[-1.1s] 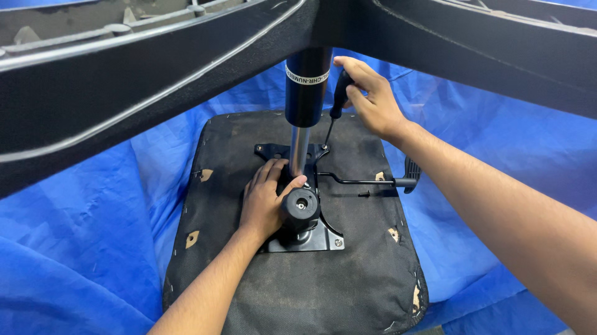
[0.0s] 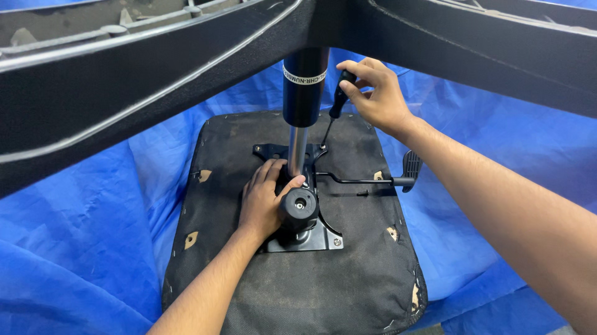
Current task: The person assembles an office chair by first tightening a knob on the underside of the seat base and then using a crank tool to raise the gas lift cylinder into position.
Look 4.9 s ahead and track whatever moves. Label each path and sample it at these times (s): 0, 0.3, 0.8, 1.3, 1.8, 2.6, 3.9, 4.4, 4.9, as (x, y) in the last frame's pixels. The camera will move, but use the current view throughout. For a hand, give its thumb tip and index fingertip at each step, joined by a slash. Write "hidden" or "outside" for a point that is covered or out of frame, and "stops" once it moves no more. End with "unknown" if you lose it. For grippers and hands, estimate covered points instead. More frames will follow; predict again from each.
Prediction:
right hand: (342, 85)/(337, 67) (335, 87)/(337, 74) (336, 86)/(330, 65) (341, 86)/(326, 63) (326, 90)/(323, 71) (338, 85)/(326, 65) (335, 82)/(332, 66) (340, 84)/(326, 57) (345, 83)/(326, 60)

